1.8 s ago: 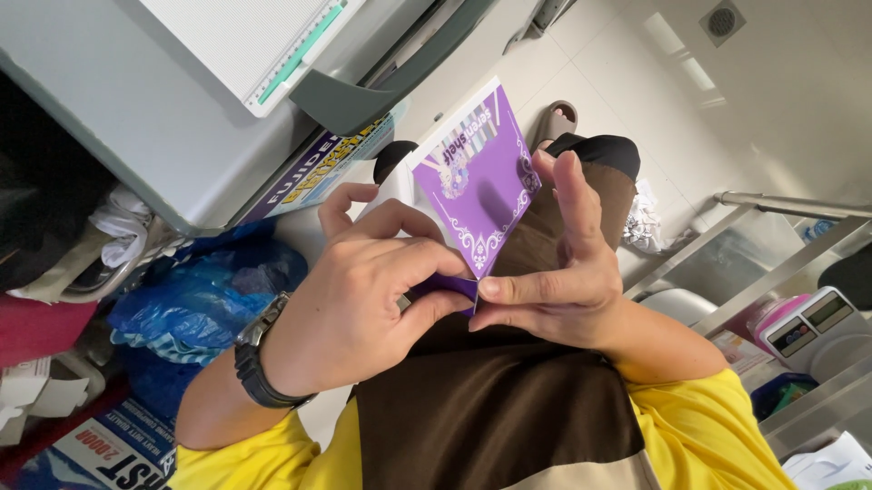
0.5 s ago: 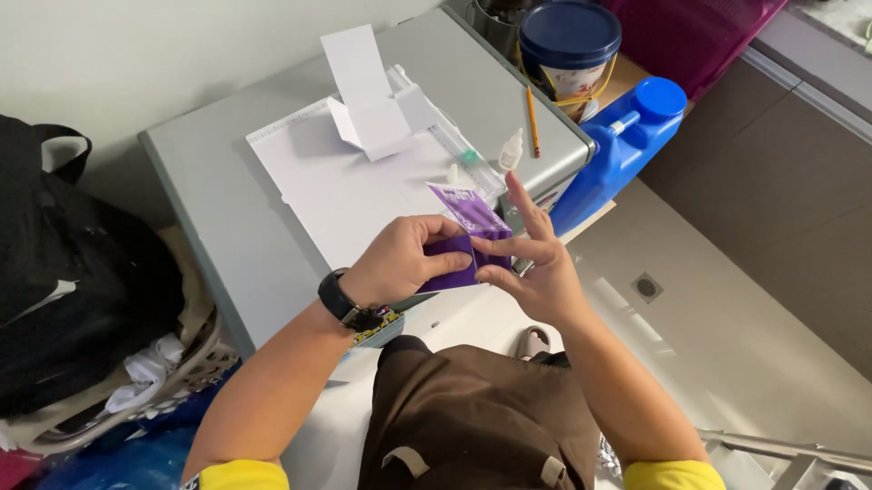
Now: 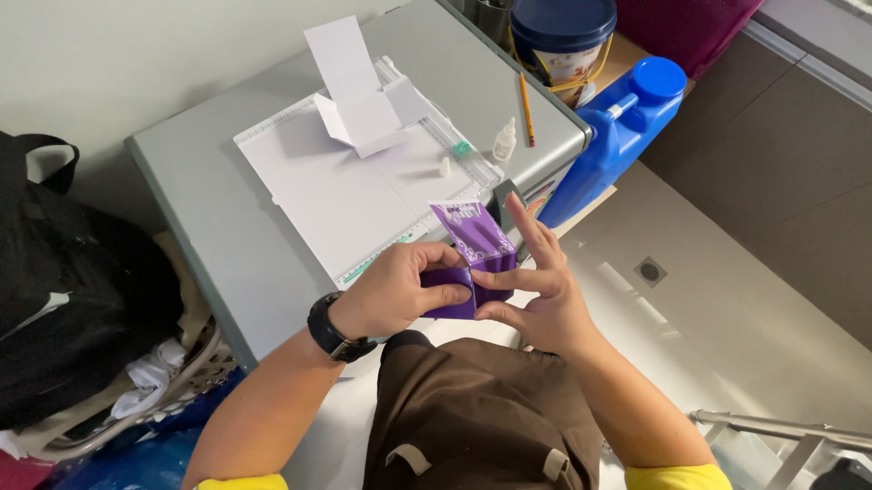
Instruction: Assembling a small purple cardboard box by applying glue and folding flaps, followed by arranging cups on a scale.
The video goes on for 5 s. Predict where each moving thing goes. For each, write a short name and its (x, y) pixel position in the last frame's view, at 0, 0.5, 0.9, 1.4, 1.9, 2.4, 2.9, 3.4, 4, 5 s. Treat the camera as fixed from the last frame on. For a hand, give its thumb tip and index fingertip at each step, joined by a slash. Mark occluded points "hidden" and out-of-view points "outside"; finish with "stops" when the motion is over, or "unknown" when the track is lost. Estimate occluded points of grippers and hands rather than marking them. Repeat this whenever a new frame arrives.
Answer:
purple cardboard box: (470, 259) (480, 249) (491, 256) (500, 286) (503, 288) (506, 285) (506, 297) (494, 297) (500, 353) (442, 321)
left hand: (471, 295)/(471, 276) (479, 284)/(480, 268) (485, 292)/(487, 278) (487, 316)/(495, 307) (491, 325)/(501, 316) (488, 324)/(497, 317) (474, 333)/(477, 319) (458, 312)/(454, 311) (492, 376)/(498, 339) (425, 339)/(417, 343)
right hand: (470, 315)/(472, 274) (477, 285)/(482, 262) (484, 297)/(491, 271) (515, 400)/(486, 353) (520, 408)/(491, 351) (513, 401)/(486, 336) (518, 362)/(552, 275) (508, 370)/(535, 300) (520, 411)/(527, 338) (498, 147)/(507, 142)

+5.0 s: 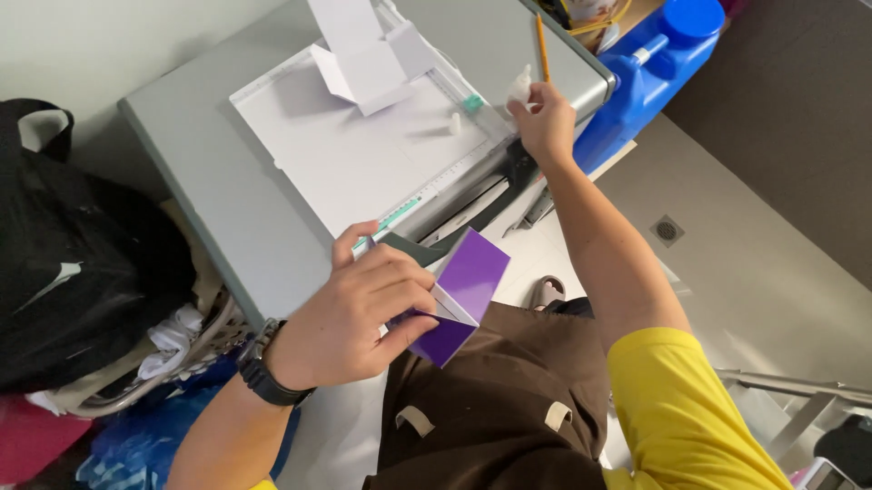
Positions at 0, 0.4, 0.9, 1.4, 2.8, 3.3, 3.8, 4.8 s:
purple cardboard box: (454, 297) (468, 313) (491, 294) (514, 294) (502, 316) (504, 320) (504, 321) (501, 308)
small white glue bottle: (519, 91) (556, 154) (596, 249) (609, 261) (585, 287) (570, 265) (560, 263) (563, 279)
left hand: (437, 315)/(428, 320) (447, 314)/(456, 322) (474, 311)/(483, 299) (488, 324)/(509, 312) (498, 326)/(517, 309) (493, 325)/(519, 316) (493, 320)/(517, 321) (483, 309)/(515, 306)
right hand: (512, 102)/(522, 96) (562, 182)/(554, 168) (617, 255)/(581, 259) (620, 272)/(586, 254) (564, 322)/(572, 282) (547, 303)/(563, 260) (538, 299)/(553, 257) (564, 318)/(571, 281)

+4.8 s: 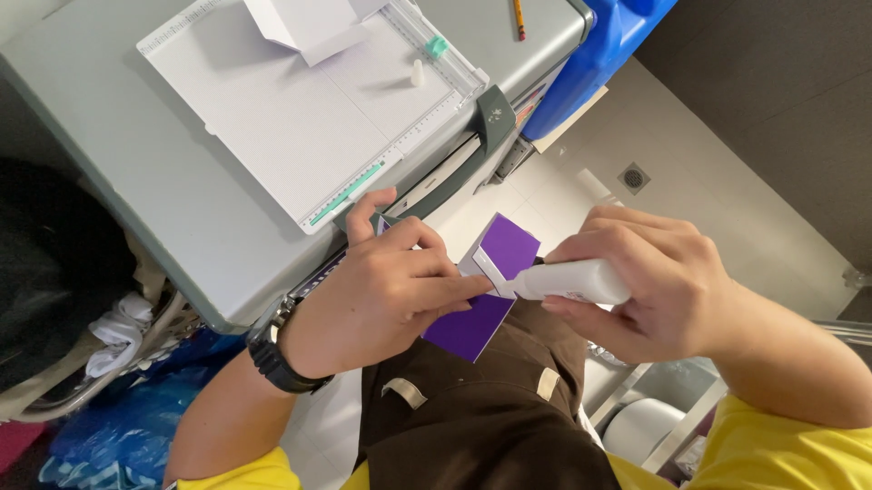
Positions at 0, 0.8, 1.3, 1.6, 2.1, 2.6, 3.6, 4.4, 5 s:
purple cardboard box: (481, 287) (479, 291) (484, 303) (483, 300) (498, 294) (550, 296) (626, 339) (627, 365) (618, 357)
small white glue bottle: (570, 282) (571, 305) (560, 267) (569, 287) (733, 229) (742, 213) hidden hidden hidden
left hand: (460, 288)/(497, 285) (467, 294)/(492, 289) (471, 305)/(492, 305) (466, 300)/(497, 298) (476, 299)/(498, 295) (515, 304)/(541, 297) (590, 320)/(608, 323) (602, 337)/(619, 346) (593, 333)/(608, 340)
right hand: (552, 299)/(560, 257) (547, 318)/(561, 278) (526, 279)/(545, 233) (541, 297)/(546, 259) (713, 255)/(717, 226) (672, 215)/(679, 197) (805, 417)/(813, 412) outside outside

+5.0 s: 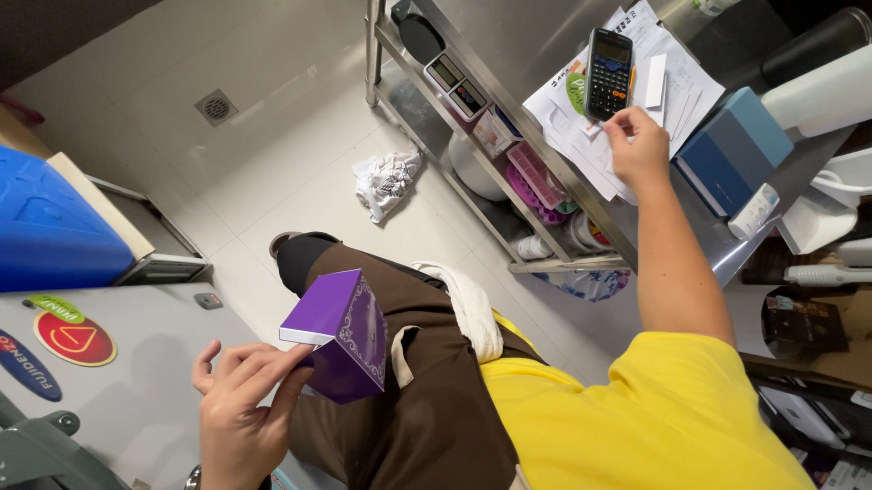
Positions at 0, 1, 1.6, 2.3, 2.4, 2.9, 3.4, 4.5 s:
purple cardboard box: (338, 335) (324, 395) (298, 400) (290, 400) (287, 403) (286, 411) (288, 421) (279, 432)
left hand: (307, 366)/(313, 355) (309, 403)/(319, 381) (291, 416)/(297, 397) (283, 426)/(286, 411) (278, 430)/(284, 415) (276, 439)/(279, 421) (270, 450)/(282, 434) (261, 459)/(277, 440)
right hand: (608, 123)/(608, 130) (325, 354)/(335, 349) (324, 357)/(340, 341) (293, 368)/(305, 351) (285, 371)/(299, 360) (257, 388)/(274, 378) (254, 400)/(274, 384) (243, 415)/(269, 391)

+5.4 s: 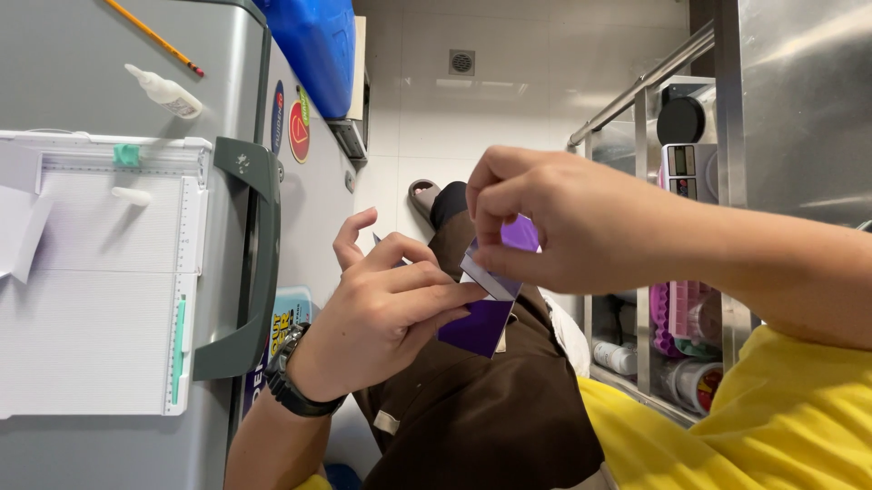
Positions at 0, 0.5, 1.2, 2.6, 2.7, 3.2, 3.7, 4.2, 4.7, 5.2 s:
purple cardboard box: (486, 290) (487, 294) (486, 295) (540, 276) (533, 275) (528, 276) stops
left hand: (457, 298)/(481, 295) (459, 301)/(481, 296) (458, 304)/(478, 299) (499, 281)/(510, 283) (495, 283)/(504, 282) (488, 283)/(497, 286) stops
right hand: (477, 259)/(499, 260) (489, 263)/(503, 266) (504, 291)/(516, 295) (800, 307)/(800, 311) (795, 309)/(795, 313) (801, 306)/(799, 313) (806, 305)/(805, 306) (818, 303)/(801, 310) (807, 308)/(802, 309) (806, 307)/(811, 313)

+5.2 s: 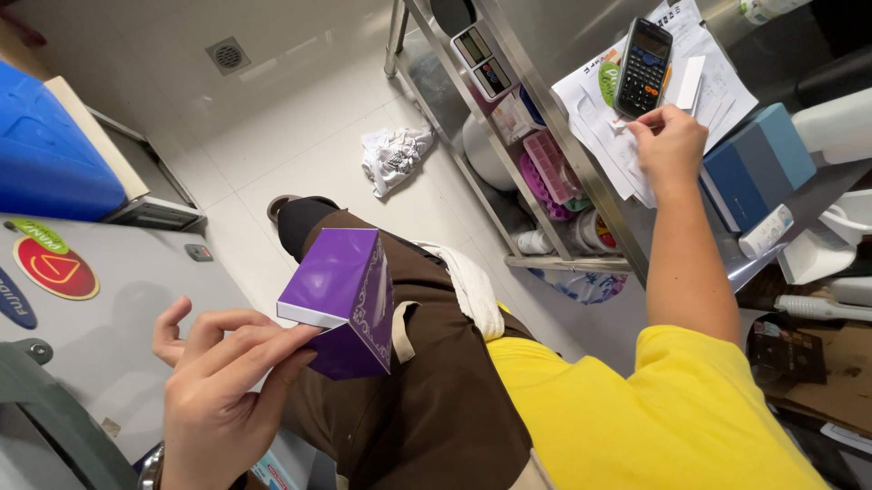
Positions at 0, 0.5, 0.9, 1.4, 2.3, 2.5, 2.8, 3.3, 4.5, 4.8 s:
purple cardboard box: (341, 301) (339, 321) (334, 400) (280, 357) (246, 369) (246, 374) (242, 372) (242, 377) (250, 391) (259, 397)
left hand: (303, 340)/(314, 338) (323, 352)/(328, 344) (334, 412)/(306, 401) (355, 391)/(243, 348) (310, 430)/(261, 387) (303, 437)/(262, 394) (299, 444)/(267, 399) (301, 452)/(268, 407) (299, 471)/(270, 418) (299, 475)/(277, 421)
right hand: (631, 122)/(636, 126) (437, 232)/(399, 210) (340, 352)/(353, 352) (328, 334)/(336, 335) (286, 368)/(292, 374) (285, 372)/(292, 378) (281, 380)/(284, 387) (279, 393)/(286, 399) (298, 437)/(287, 425) (301, 452)/(301, 444)

